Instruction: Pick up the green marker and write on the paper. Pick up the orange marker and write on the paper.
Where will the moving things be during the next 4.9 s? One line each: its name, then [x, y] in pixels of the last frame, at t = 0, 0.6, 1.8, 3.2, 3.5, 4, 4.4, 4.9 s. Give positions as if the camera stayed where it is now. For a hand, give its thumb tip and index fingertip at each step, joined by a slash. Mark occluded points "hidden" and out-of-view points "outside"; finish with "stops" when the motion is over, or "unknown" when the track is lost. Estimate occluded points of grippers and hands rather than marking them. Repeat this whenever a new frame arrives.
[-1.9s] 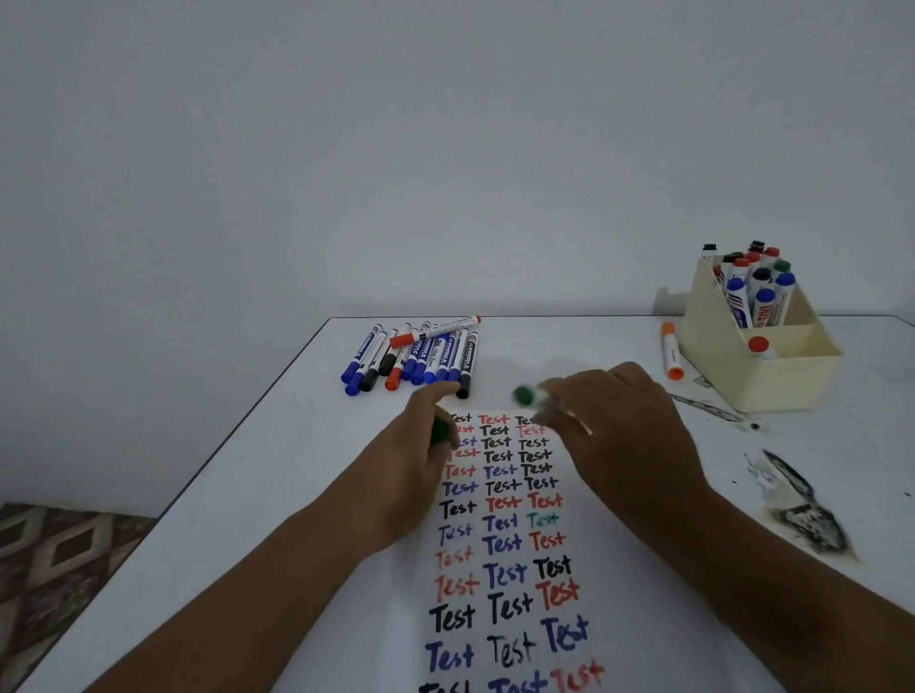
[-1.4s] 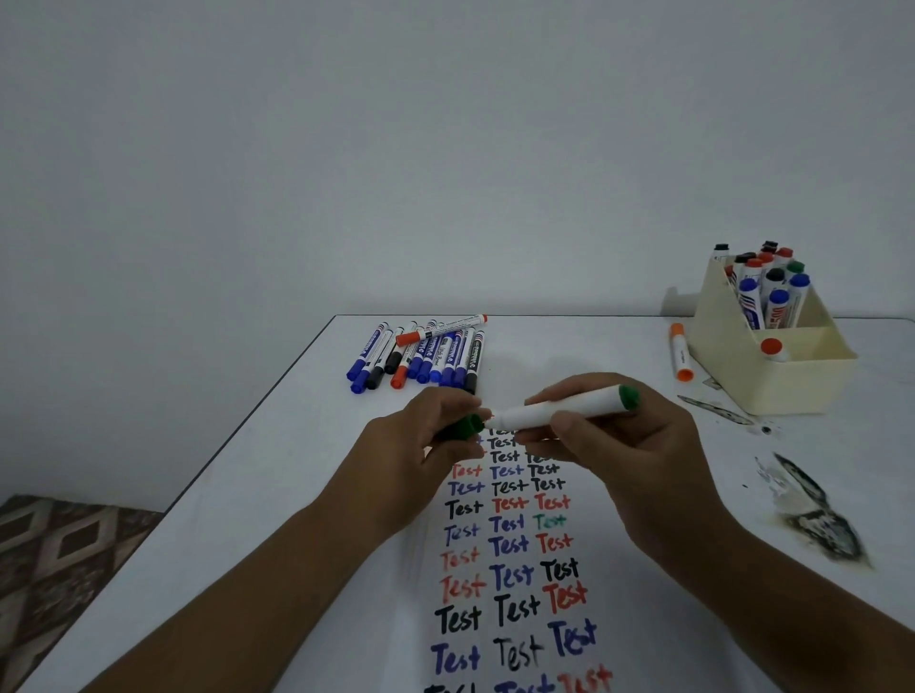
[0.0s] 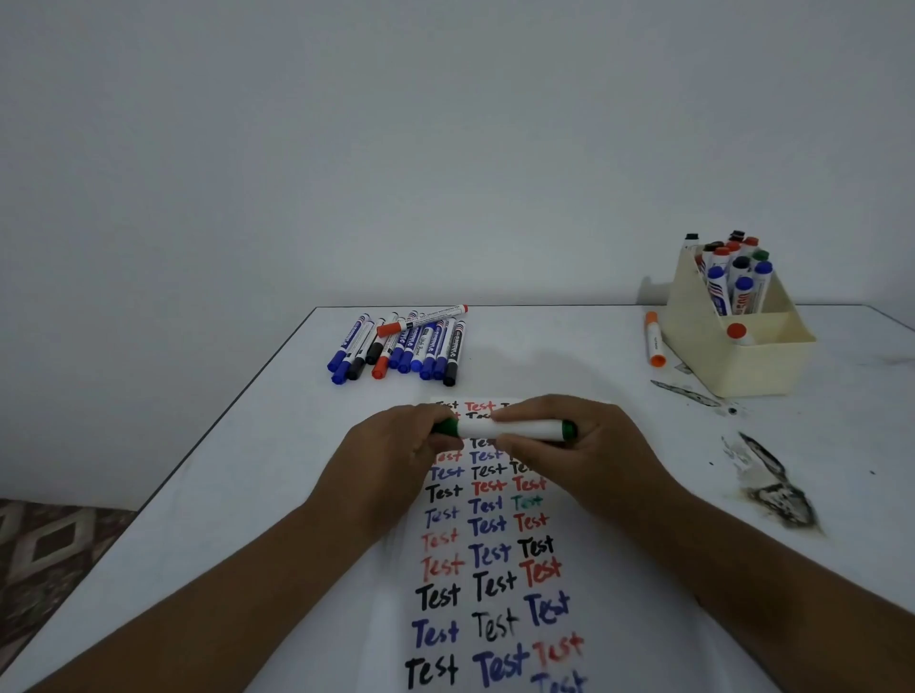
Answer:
green marker: [506, 429] [620, 414] [855, 452] [832, 442] stops
green marker cap: [446, 426] [582, 384] [809, 412] stops
orange marker: [655, 339] [655, 339] [655, 339] [656, 327] [617, 347] [510, 374] [534, 412] [623, 368]
orange marker cap: [650, 317] [650, 317] [650, 317] [655, 318] [599, 340] [459, 396] [456, 406] [452, 418]
left hand: [452, 425]/[457, 419] [493, 460]/[475, 397] [498, 465]/[487, 411] [489, 450]/[471, 395] [480, 432]/[468, 384] [486, 408]/[488, 362] [503, 427]/[520, 414] [481, 431]/[479, 392]
right hand: [502, 442]/[496, 412] [621, 423]/[628, 418] [833, 456]/[828, 445] [649, 348]/[638, 334] [627, 345]/[615, 343] [544, 366]/[534, 349] [521, 422]/[503, 410] [591, 365]/[594, 373]

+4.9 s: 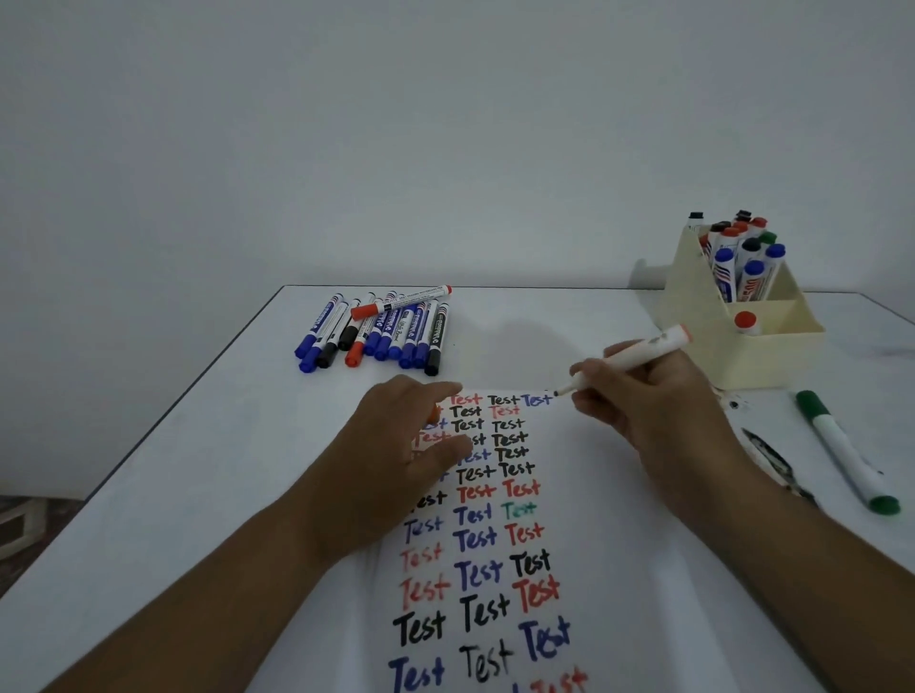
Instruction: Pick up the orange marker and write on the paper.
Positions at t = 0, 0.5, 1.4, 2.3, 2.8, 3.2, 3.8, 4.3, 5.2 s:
orange marker: [623, 360] [589, 374] [597, 372] [606, 373] [612, 363] [578, 375] [543, 381] [497, 398] [683, 398]
orange marker cap: [433, 414] hidden hidden hidden [446, 422] [440, 412] [437, 414] [423, 422] [652, 369]
left hand: [467, 431]/[464, 386] [493, 467]/[478, 413] [500, 474]/[479, 421] [457, 431]/[461, 387] [449, 423]/[449, 401] [439, 417]/[438, 395] [433, 417]/[432, 402] [424, 418]/[431, 416] [483, 469]/[467, 407]
right hand: [589, 357]/[591, 366] [552, 389]/[555, 384] [558, 391]/[559, 387] [570, 393]/[569, 388] [567, 382]/[579, 364] [551, 387]/[547, 372] [519, 391]/[511, 374] [477, 417]/[469, 390] [677, 414]/[687, 415]

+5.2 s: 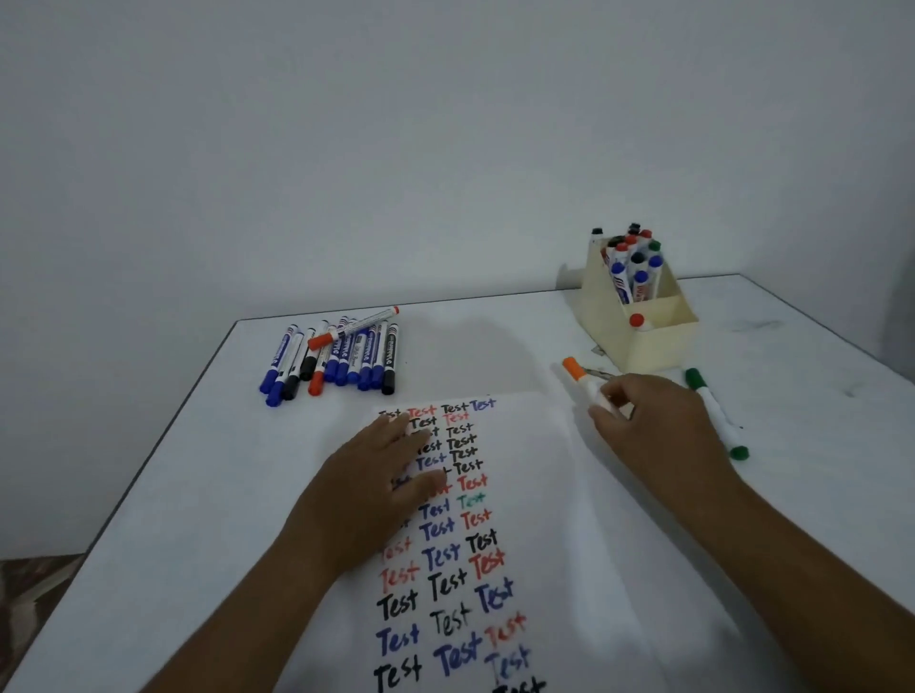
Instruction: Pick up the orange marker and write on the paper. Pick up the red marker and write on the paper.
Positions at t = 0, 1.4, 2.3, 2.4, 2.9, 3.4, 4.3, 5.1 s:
orange marker: [596, 391] [707, 416] stops
orange marker cap: [573, 369] [687, 384] stops
red marker: [355, 326] [355, 326] [343, 323] [332, 323] [348, 368] [383, 380] [410, 415] [418, 441]
red marker cap: [320, 340] [320, 340] [314, 330] [298, 329] hidden hidden [377, 426] [394, 449]
left hand: [443, 471]/[426, 419] [414, 434]/[379, 401] [380, 426]/[356, 393] [366, 412]/[349, 377] [329, 396]/[317, 363] [367, 418]/[382, 410] [377, 433]/[383, 404] [392, 446]/[404, 421]
right hand: [594, 404]/[603, 404] [464, 357]/[457, 351] [361, 319]/[362, 314] [346, 320]/[353, 315] [353, 383]/[350, 360] [383, 376]/[382, 380] [429, 441]/[434, 413] [448, 473]/[445, 442]

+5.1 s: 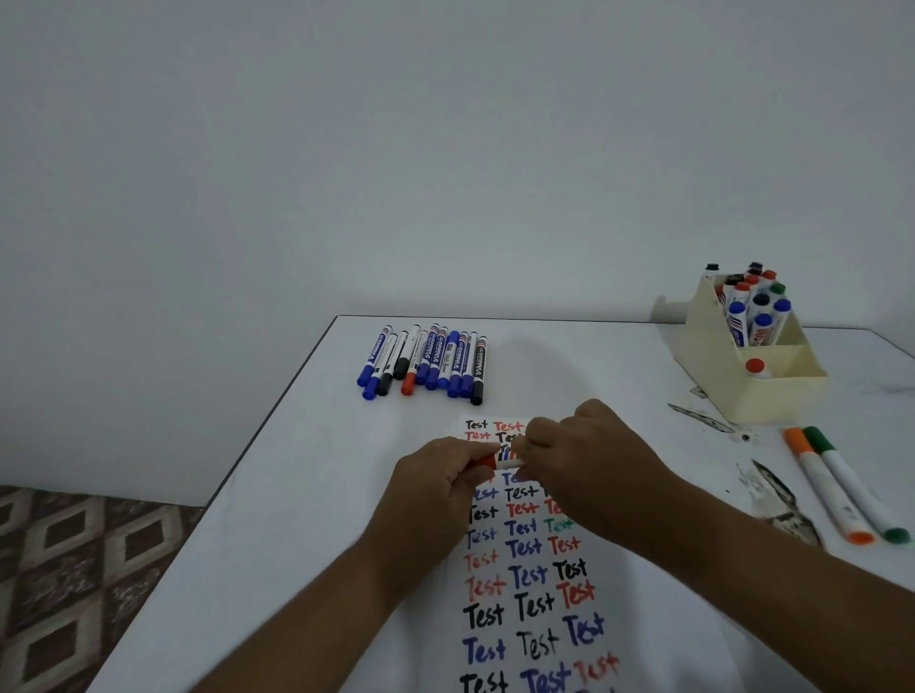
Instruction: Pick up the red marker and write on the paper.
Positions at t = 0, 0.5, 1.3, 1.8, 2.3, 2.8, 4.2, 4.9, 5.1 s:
red marker: [509, 456] [659, 376] [632, 380] [637, 383] [632, 385] [639, 382] [531, 458] [583, 408] [623, 380]
red marker cap: [488, 460] [731, 333] [671, 344] [680, 345] [674, 345] [677, 342] hidden [479, 465] [476, 456]
left hand: [482, 457]/[495, 434] [520, 503]/[490, 420] [524, 514]/[494, 429] [524, 514]/[494, 430] [522, 512]/[491, 430] [522, 512]/[492, 431] [503, 471]/[482, 440] [496, 461]/[488, 423] [482, 453]/[491, 424]
right hand: [529, 494]/[530, 461] [650, 357]/[644, 367] [584, 414]/[599, 400] [588, 409]/[606, 395] [589, 417]/[603, 402] [594, 413]/[608, 402] [548, 488]/[555, 432] [580, 418]/[586, 416] [578, 405]/[572, 396]

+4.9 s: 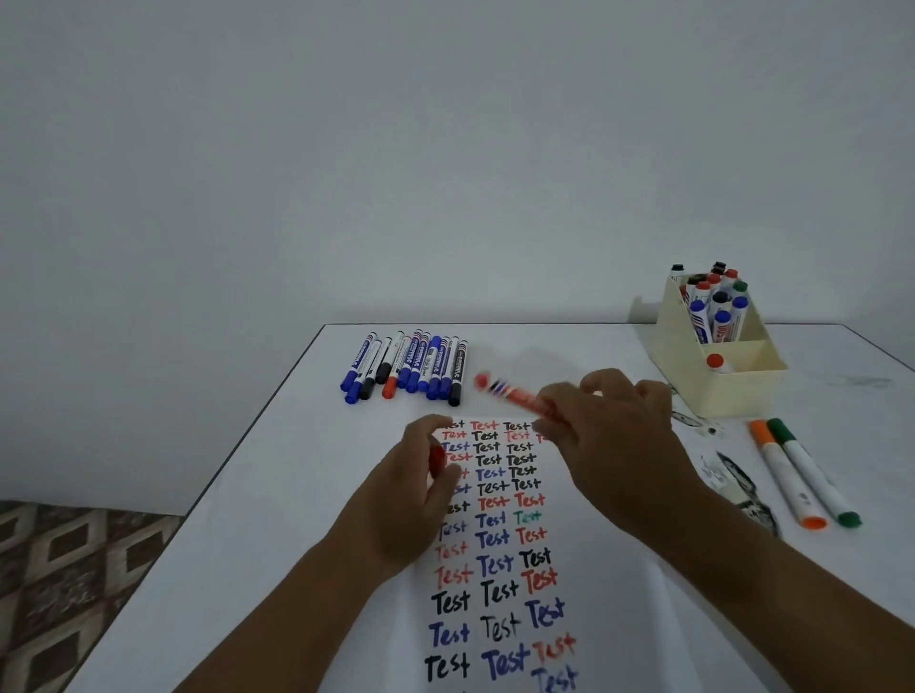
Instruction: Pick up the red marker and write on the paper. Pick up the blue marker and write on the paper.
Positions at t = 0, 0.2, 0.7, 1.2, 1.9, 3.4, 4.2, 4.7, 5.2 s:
red marker: [526, 400] [554, 371] [524, 416] [505, 446] [644, 318] hidden hidden hidden hidden
red marker cap: [436, 457] [437, 449] [444, 450] [443, 455] [584, 362] hidden hidden hidden hidden
blue marker: [359, 361] [359, 361] [359, 361] [359, 361] [359, 361] [359, 361] [360, 354] [360, 332] [506, 393]
left hand: [462, 456]/[455, 420] [450, 449]/[459, 421] [452, 455]/[456, 430] [439, 451]/[455, 443] [494, 492]/[462, 419] [476, 452]/[461, 424] [351, 368]/[348, 367] [344, 351]/[332, 338] [451, 421]/[460, 391]
right hand: [538, 412]/[546, 410] [533, 400]/[527, 391] [486, 438]/[490, 421] [467, 457]/[478, 443] [626, 330]/[686, 254] [522, 458]/[521, 402] [509, 480]/[513, 420] [509, 479]/[514, 419] [530, 379]/[519, 389]

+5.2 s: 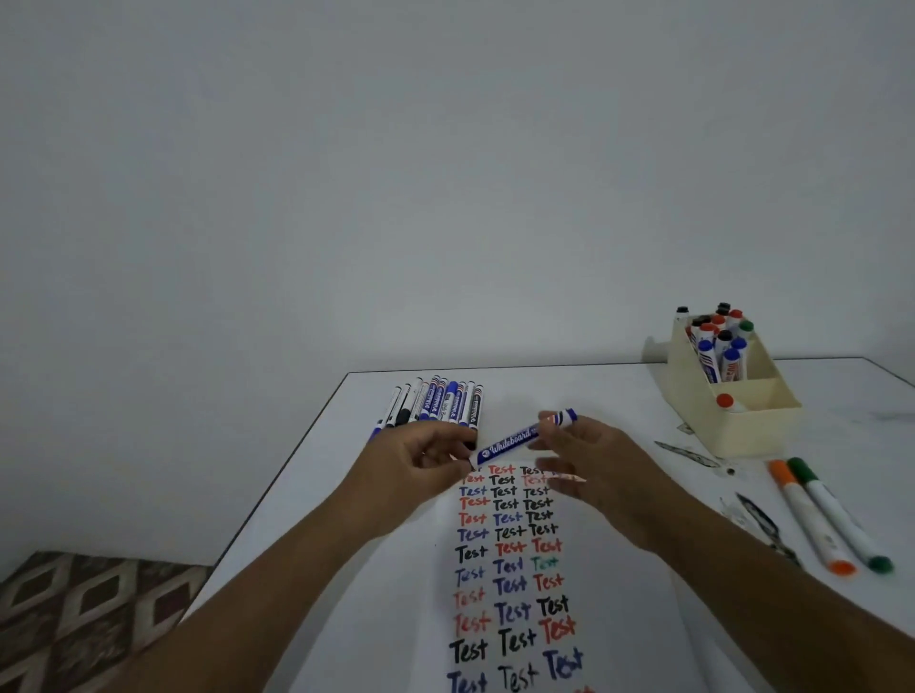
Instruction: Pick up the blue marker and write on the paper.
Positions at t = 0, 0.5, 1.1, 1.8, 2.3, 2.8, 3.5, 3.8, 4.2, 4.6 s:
blue marker: [518, 439] [522, 450] [546, 429] [482, 496] [483, 500] [611, 416] [605, 435] [609, 435] stops
blue marker cap: hidden hidden [432, 487] [457, 501] [454, 510] [667, 389] [637, 395] [643, 395] stops
left hand: [466, 467]/[473, 438] [498, 465]/[496, 469] [450, 486]/[450, 434] [470, 505]/[476, 432] [485, 509]/[486, 440] [507, 542]/[486, 469] [505, 543]/[490, 477] stops
right hand: [539, 425]/[532, 434] [527, 439]/[524, 442] [541, 394]/[542, 400] [505, 519]/[496, 480] [506, 516]/[500, 489] [590, 407]/[614, 401] [572, 454]/[591, 441] [577, 451]/[596, 438] stops

